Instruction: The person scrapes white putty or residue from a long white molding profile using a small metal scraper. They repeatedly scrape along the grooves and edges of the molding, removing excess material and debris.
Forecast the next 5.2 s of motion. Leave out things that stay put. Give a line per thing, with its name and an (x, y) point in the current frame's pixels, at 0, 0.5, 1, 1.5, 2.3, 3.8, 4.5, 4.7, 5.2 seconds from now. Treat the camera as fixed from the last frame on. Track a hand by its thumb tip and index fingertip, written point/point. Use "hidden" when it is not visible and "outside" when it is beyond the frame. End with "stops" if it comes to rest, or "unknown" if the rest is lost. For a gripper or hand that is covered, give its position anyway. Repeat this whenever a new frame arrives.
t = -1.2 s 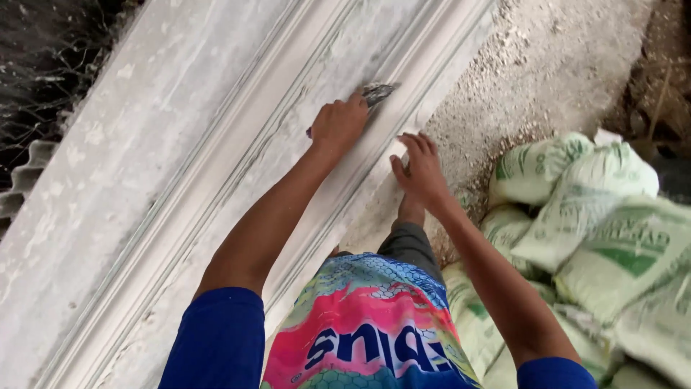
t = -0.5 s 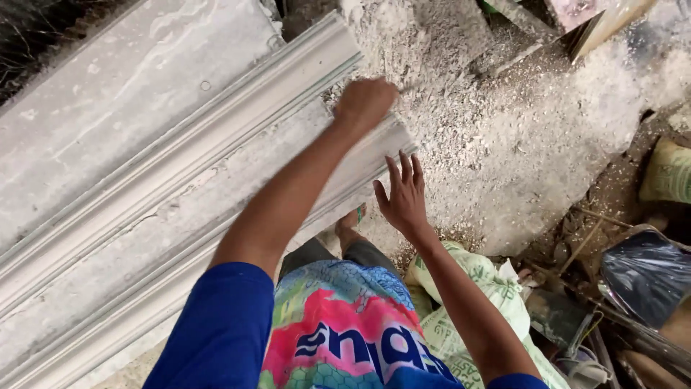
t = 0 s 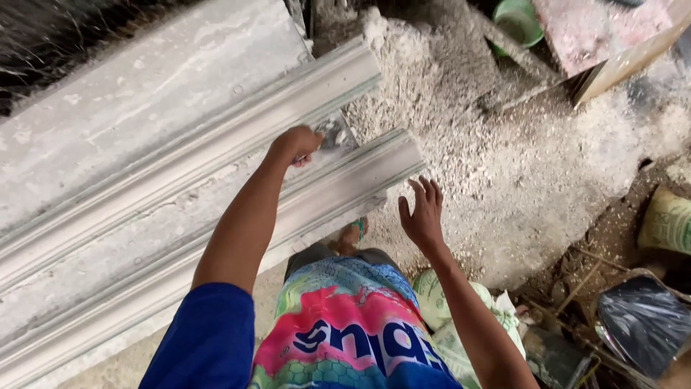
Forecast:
small metal scraper: (327, 138) (299, 182) (357, 181) (471, 179) (448, 159) (439, 133) (448, 113) (432, 100) (366, 124)
left hand: (321, 136)/(311, 160) (297, 197)/(301, 199) (323, 201)/(330, 190) (351, 166)/(344, 149) (353, 165)/(345, 150) (352, 165)/(346, 152) (352, 165)/(344, 152) (354, 165)/(345, 150) (375, 145)/(367, 129)
right hand: (401, 200)/(409, 182) (336, 216)/(339, 199) (370, 213)/(373, 198) (489, 195)/(483, 187) (455, 167)/(449, 159) (457, 144)/(448, 139) (454, 119)/(451, 117) (452, 111)/(448, 106) (407, 179)/(413, 140)

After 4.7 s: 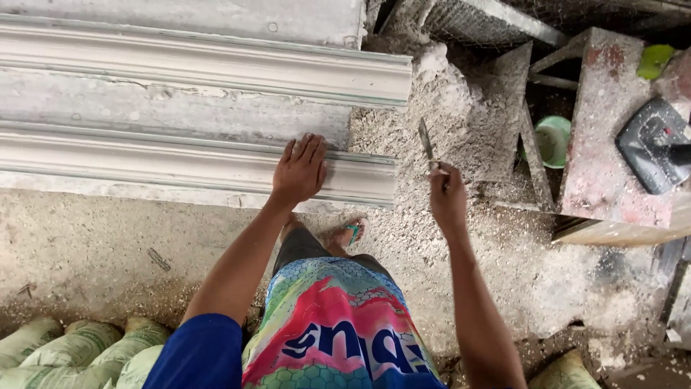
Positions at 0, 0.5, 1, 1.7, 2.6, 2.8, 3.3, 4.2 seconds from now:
small metal scraper: (429, 152) (360, 134) (313, 131) (283, 117) (341, 121) (364, 140) (352, 139) (95, 259)
left hand: (326, 162)/(326, 143) (356, 157)/(359, 139) (288, 132)/(302, 128) (272, 123)/(273, 116) (326, 124)/(336, 121) (352, 139)/(367, 126) (327, 133)/(332, 138) (107, 278)/(124, 276)
right hand: (437, 173)/(439, 167) (358, 205)/(387, 174) (438, 235)/(460, 221) (443, 231)/(450, 218) (449, 239)/(452, 227) (450, 233)/(453, 220) (450, 232)/(453, 219) (249, 189)/(251, 182)

